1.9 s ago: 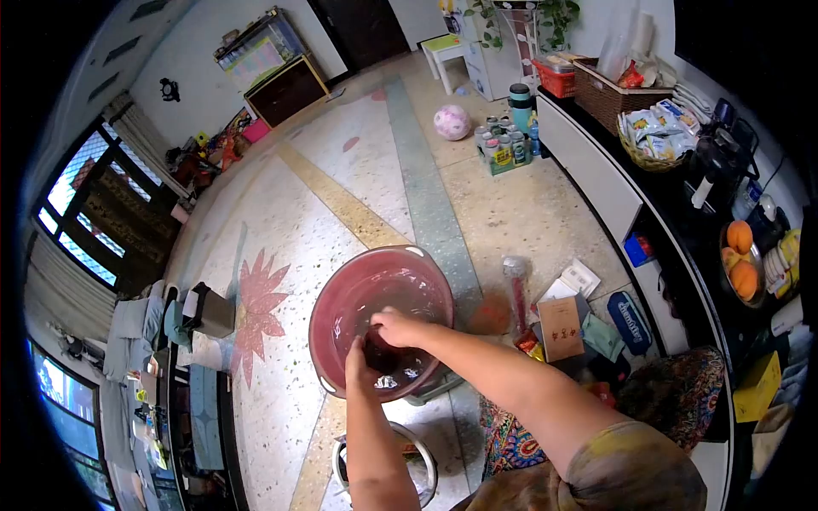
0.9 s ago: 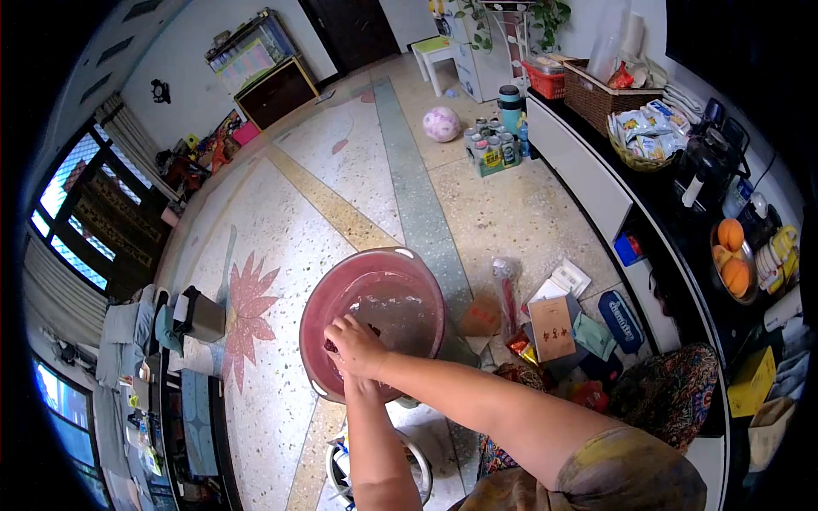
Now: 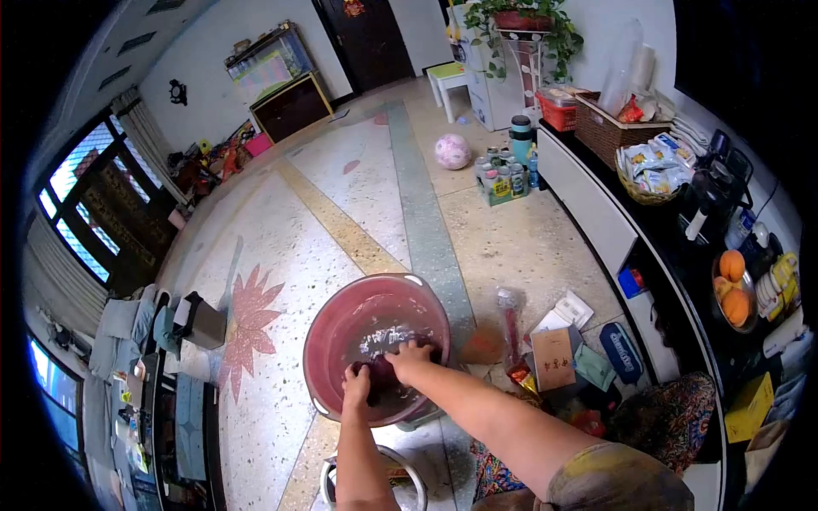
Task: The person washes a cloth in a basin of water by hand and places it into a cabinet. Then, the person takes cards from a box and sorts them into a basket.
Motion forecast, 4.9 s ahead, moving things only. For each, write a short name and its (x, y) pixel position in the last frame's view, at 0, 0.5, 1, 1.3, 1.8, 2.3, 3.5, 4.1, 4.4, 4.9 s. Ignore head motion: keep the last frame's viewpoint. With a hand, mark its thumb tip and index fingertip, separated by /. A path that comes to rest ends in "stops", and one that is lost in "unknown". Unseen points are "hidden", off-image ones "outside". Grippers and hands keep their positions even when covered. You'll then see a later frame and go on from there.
dark red cloth: (382, 372) (358, 371) (346, 372) (346, 366) (378, 356) (380, 365) (363, 338) (372, 347) (372, 343) (365, 353)
left hand: (364, 366)/(355, 364) (345, 359)/(363, 348) (338, 354)/(358, 343) (340, 351)/(361, 341) (356, 348)/(363, 351) (364, 383)/(356, 375) (341, 353)/(343, 349) (380, 361)/(387, 358) (383, 361)/(394, 360) (342, 358)/(370, 337)
right hand: (400, 378)/(393, 358) (358, 382)/(349, 363) (339, 384)/(341, 363) (339, 371)/(342, 358) (368, 322)/(376, 324) (409, 353)/(401, 346) (389, 333)/(388, 322) (370, 301)/(371, 298) (365, 300)/(369, 296) (371, 351)/(366, 330)

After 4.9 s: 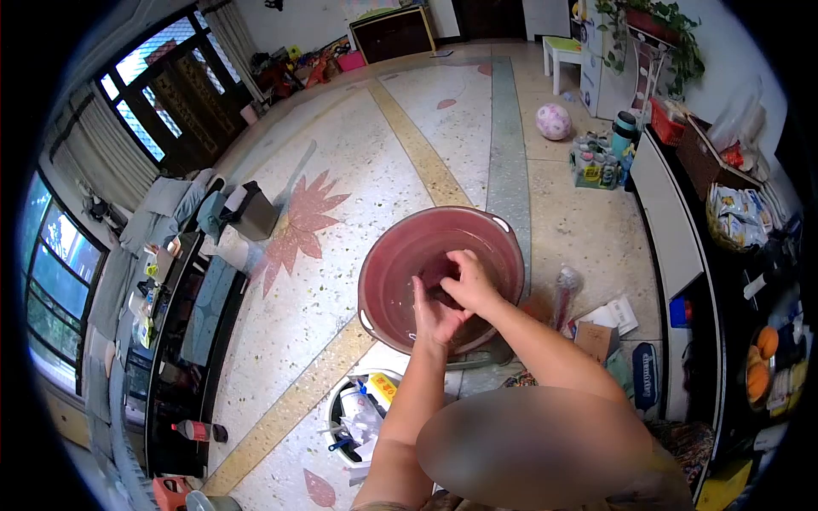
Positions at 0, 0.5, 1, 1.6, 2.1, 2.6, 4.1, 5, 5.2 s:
dark red cloth: (440, 278) (432, 281) (460, 290) (453, 293) (448, 294) (456, 294) stops
left hand: (416, 276)/(450, 264) (431, 282)/(441, 278) (455, 288)/(471, 294) (472, 309)/(460, 287) (456, 289)/(448, 284) (444, 270)/(470, 288) (465, 297)/(447, 290) (446, 280)/(467, 295) (465, 298)/(469, 302)
right hand: (447, 278)/(448, 256) (465, 294)/(456, 282) (453, 250)/(440, 251) (443, 270)/(449, 264) (439, 260)/(446, 248) (449, 261)/(438, 252) (443, 268)/(445, 265) (445, 257)/(438, 251) (445, 258)/(436, 253)

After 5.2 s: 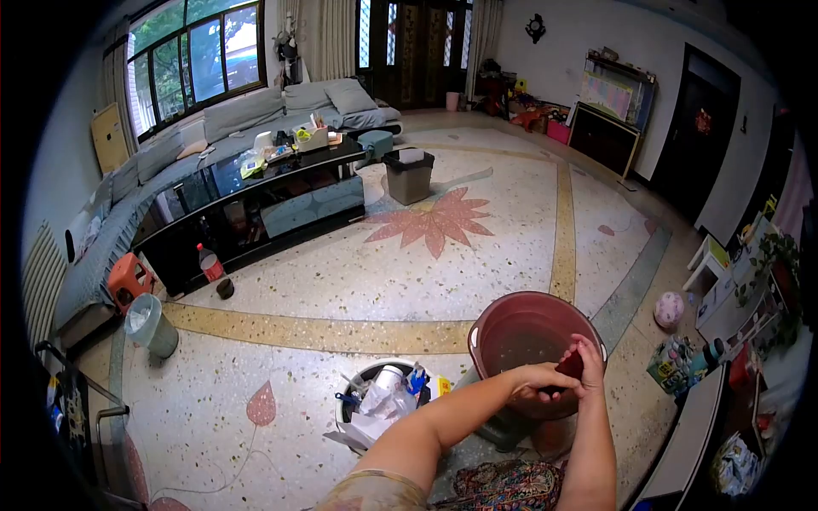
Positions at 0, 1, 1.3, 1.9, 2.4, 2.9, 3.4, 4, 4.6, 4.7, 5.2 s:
dark red cloth: (569, 368) (549, 376) (551, 372) (567, 363) (592, 411) (627, 436) (647, 493) outside outside outside outside
left hand: (578, 378)/(572, 383) (556, 390)/(543, 373) (550, 386)/(544, 365) (550, 383)/(546, 358) (578, 402)/(584, 399) (621, 415)/(624, 406) (632, 448)/(640, 458) (648, 505)/outside outside outside outside
right hand: (579, 344)/(575, 336) (561, 354)/(560, 355) (564, 350)/(563, 347) (562, 364)/(568, 358) (624, 410)/(606, 394) (634, 463)/(641, 448) (687, 501)/(674, 492) outside outside outside outside

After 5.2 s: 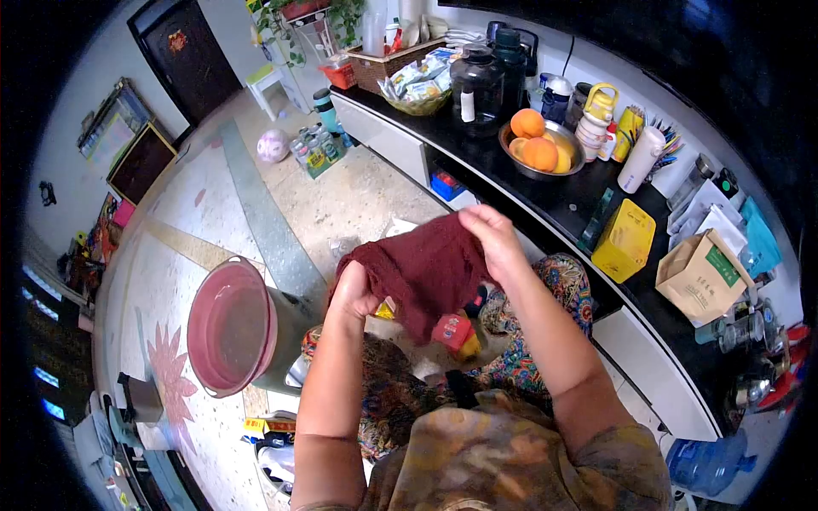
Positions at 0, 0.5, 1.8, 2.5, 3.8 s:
dark red cloth: (422, 268) (419, 252) (406, 249) (400, 271) (397, 283)
left hand: (380, 245)/(403, 245) (362, 259)/(384, 255) (346, 244)/(346, 230) (381, 255)/(397, 253) (370, 264)/(381, 260)
right hand: (461, 216)/(456, 215) (483, 182)/(469, 183) (460, 199)/(454, 199) (410, 271)/(394, 251) (432, 223)/(428, 230)

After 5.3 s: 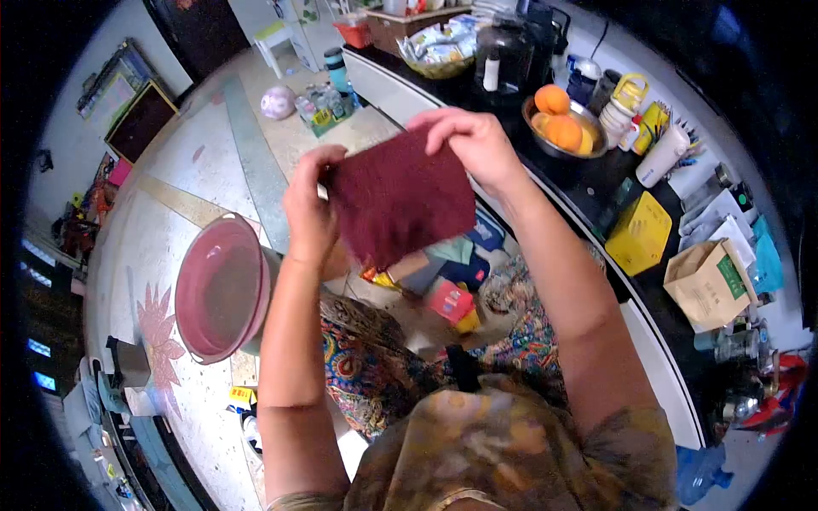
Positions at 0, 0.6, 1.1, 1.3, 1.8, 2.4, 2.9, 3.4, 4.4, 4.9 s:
dark red cloth: (400, 198) (391, 202) (423, 190) (473, 176) (584, 283) (588, 270) (581, 269) (491, 172) hidden hidden
left hand: (342, 182)/(340, 163) (366, 176)/(369, 162) (419, 191)/(422, 152) (464, 226)/(472, 165) (359, 216)/(372, 210) (388, 220)/(398, 220) (399, 198)/(405, 204) (396, 187)/(404, 188) (372, 187)/(378, 192) unknown
right hand: (447, 152)/(436, 154) (434, 143)/(419, 134) (445, 168)/(396, 172) (497, 164)/(467, 142) (604, 270)/(591, 258) (607, 262)/(615, 257) (587, 251)/(601, 248) (495, 146)/(504, 144) (477, 129)/(485, 123) unknown

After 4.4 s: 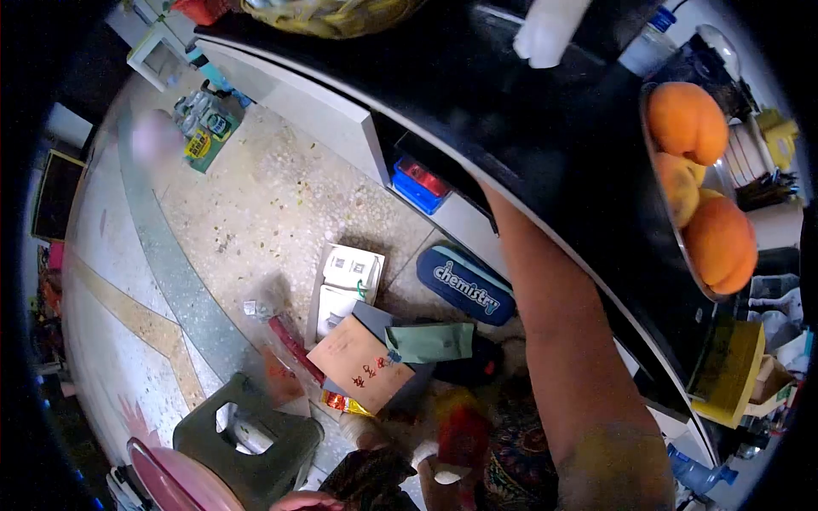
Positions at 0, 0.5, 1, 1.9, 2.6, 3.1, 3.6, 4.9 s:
dark red cloth: hidden hidden hidden hidden hidden hidden (427, 166) (559, 342)

